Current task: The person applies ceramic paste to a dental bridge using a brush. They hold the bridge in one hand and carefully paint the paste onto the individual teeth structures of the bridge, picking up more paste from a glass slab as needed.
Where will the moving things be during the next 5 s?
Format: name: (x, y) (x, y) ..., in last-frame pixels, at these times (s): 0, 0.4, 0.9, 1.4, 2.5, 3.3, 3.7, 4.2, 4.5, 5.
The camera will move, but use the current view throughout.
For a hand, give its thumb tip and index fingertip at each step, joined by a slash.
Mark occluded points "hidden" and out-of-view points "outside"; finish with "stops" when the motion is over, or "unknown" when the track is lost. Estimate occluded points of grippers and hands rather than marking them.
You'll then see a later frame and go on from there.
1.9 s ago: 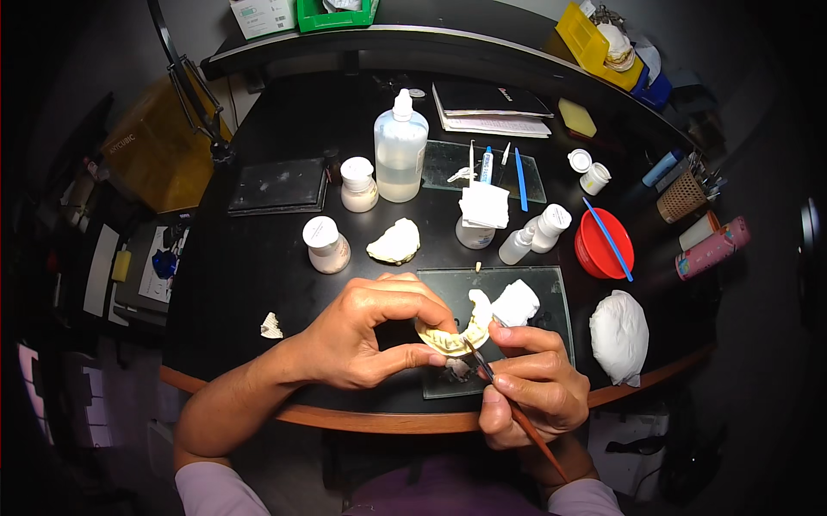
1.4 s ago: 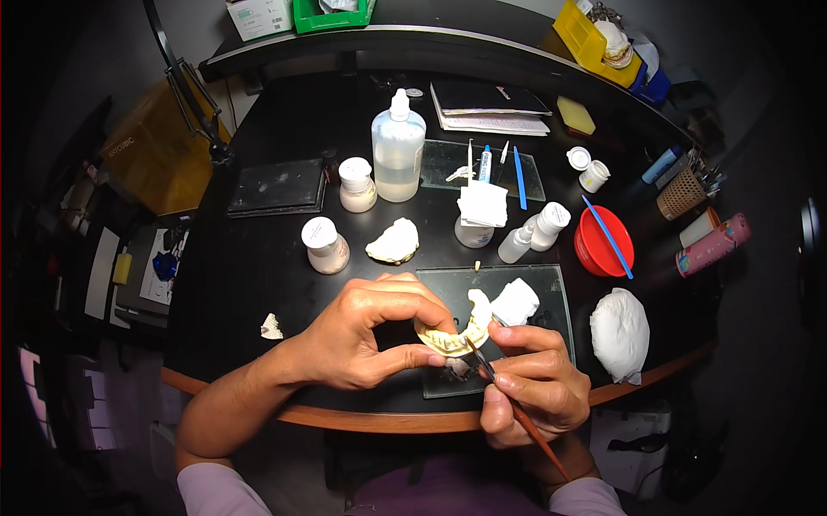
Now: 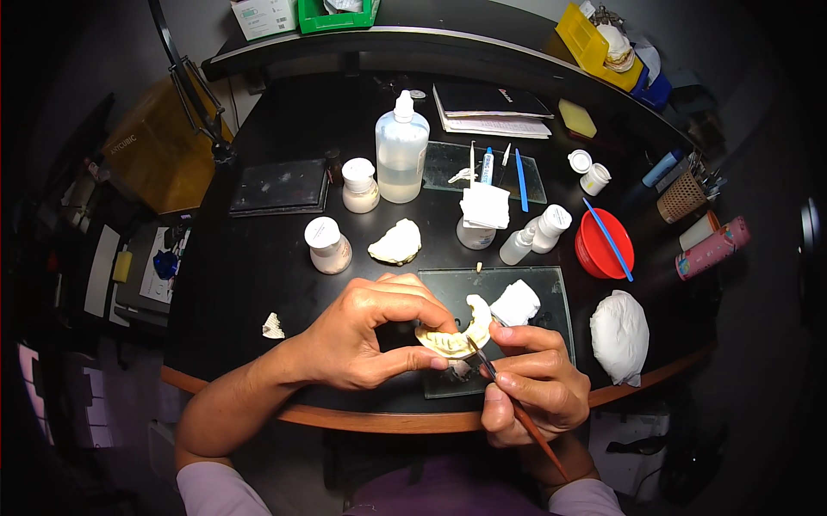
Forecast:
cream dental arch model with bridge: hidden hidden (465, 343) (457, 312) (453, 317) (461, 336) stops
fine brush with reddish-brown handle: (518, 410) (521, 409) (527, 415) (529, 430) (527, 424) (510, 411) stops
right hand: (486, 380)/(496, 375) (492, 382)/(501, 374) (491, 387)/(506, 382) (508, 404)/(511, 400) (500, 403)/(508, 394) (475, 377)/(488, 375) (475, 377)/(488, 375) (479, 380)/(494, 381) stops

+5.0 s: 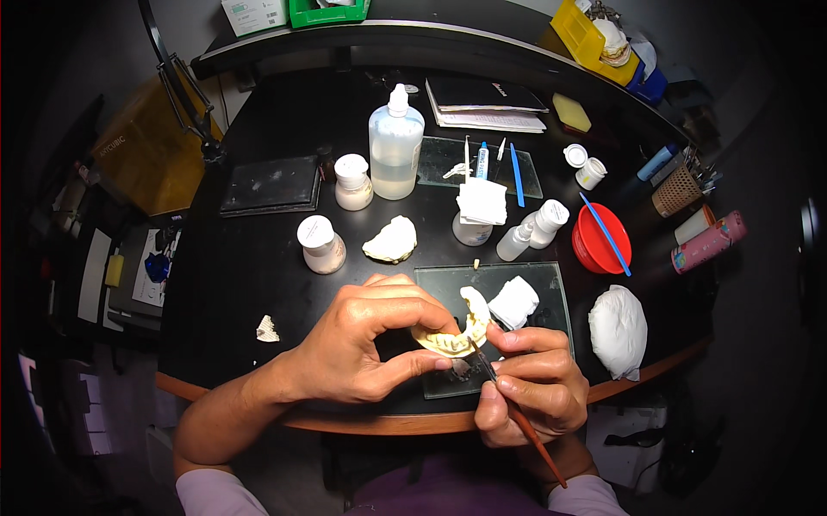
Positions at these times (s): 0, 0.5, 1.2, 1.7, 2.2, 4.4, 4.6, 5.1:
cream dental arch model with bridge: (461, 341) (459, 341) (462, 343) (445, 314) (449, 319) hidden (458, 335) (458, 335)
left hand: (442, 366)/(447, 338) (443, 369)/(447, 339) (444, 372)/(446, 343) (433, 342)/(429, 313) (434, 348)/(431, 318) unknown
right hand: (480, 379)/(497, 380) (480, 379)/(496, 380) (486, 388)/(506, 385) (490, 399)/(500, 402) (487, 398)/(500, 398) (469, 377)/(479, 371) stops

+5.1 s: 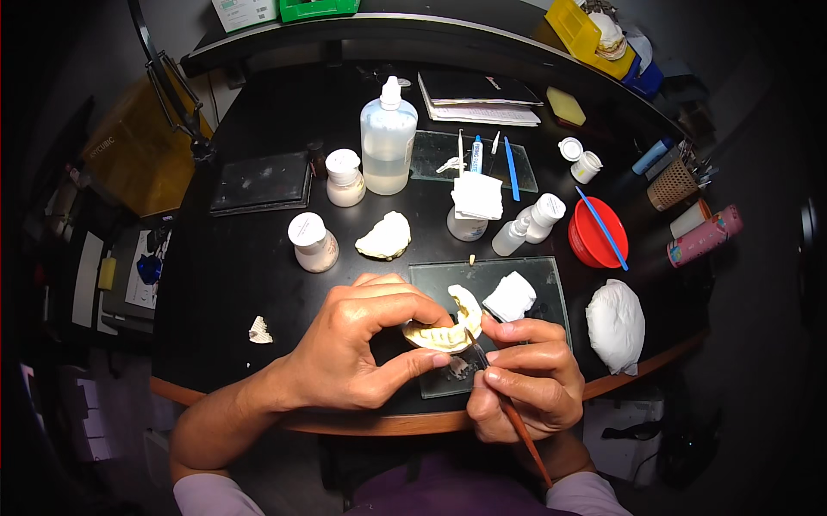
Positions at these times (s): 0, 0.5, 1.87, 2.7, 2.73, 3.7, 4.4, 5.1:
cream dental arch model with bridge: (455, 333) (454, 333) (459, 337) (461, 339) (461, 339) hidden (444, 300) (450, 313)
fine brush with reddish-brown handle: (509, 410) (507, 411) (508, 413) (515, 414) (515, 414) (513, 412) (525, 417) (522, 424)
right hand: (469, 376)/(480, 371) (467, 375)/(479, 372) (468, 380)/(481, 377) (475, 379)/(488, 380) (475, 379)/(488, 380) (475, 378)/(488, 379) (491, 394)/(498, 390) (484, 400)/(491, 397)

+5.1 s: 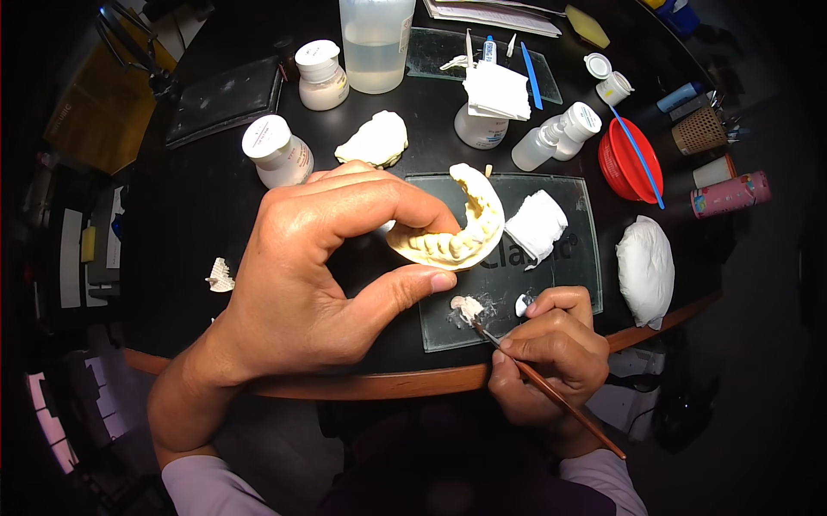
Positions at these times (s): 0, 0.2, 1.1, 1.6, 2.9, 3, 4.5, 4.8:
cream dental arch model with bridge: (465, 241) (465, 239) (474, 266) (472, 273) stops
fine brush with reddish-brown handle: (547, 387) (548, 386) (562, 380) (555, 383) stops
left hand: (427, 282)/(429, 239) (425, 279)/(429, 235) (446, 303)/(449, 266) (445, 308)/(444, 275) stops
right hand: (500, 352)/(510, 352) (502, 347)/(509, 346) (500, 325)/(532, 319) (499, 325)/(528, 326) stops

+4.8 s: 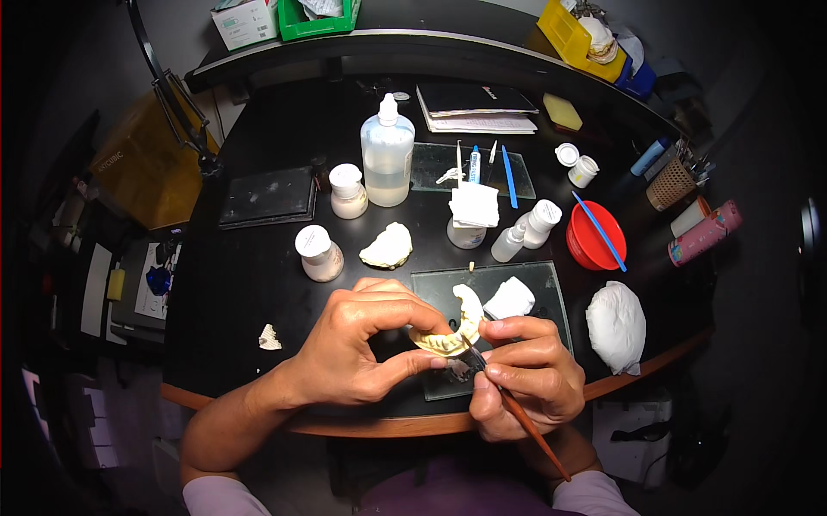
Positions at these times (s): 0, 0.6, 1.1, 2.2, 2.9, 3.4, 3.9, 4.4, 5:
fine brush with reddish-brown handle: (514, 408) (518, 402) (518, 403) (514, 406) (516, 415) (528, 409) (537, 406) (529, 406) (530, 385)
right hand: (471, 373)/(487, 366) (473, 368)/(489, 361) (476, 371)/(493, 364) (470, 374)/(486, 367) (477, 380)/(494, 378) (489, 379)/(504, 372) (502, 384)/(506, 374) (485, 375)/(504, 370) (487, 356)/(504, 348)

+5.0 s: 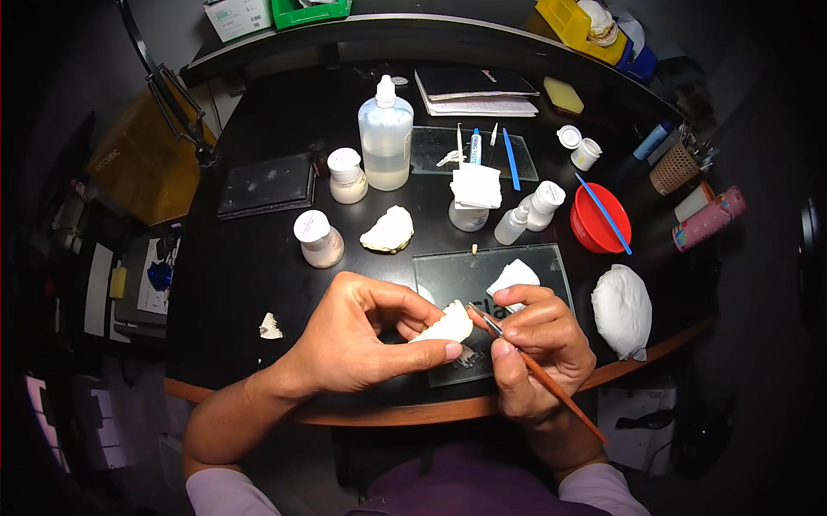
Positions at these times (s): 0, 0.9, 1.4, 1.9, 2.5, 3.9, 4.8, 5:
cream dental arch model with bridge: (447, 328) (448, 338) (433, 307) (434, 314) (450, 324) (458, 327) stops
fine brush with reddish-brown handle: (536, 372) (540, 377) (554, 395) (529, 410) (552, 382) (526, 390) stops
left hand: (451, 358)/(446, 327) (446, 371)/(444, 339) (427, 335)/(423, 307) (428, 347)/(425, 315) (441, 354)/(440, 323) (442, 358)/(446, 324) stops
right hand: (492, 342)/(509, 334) (498, 347)/(511, 339) (514, 374)/(526, 370) (490, 383)/(501, 382) (512, 367)/(527, 351) (484, 361)/(500, 351) (484, 366)/(500, 361) (483, 365)/(498, 362)

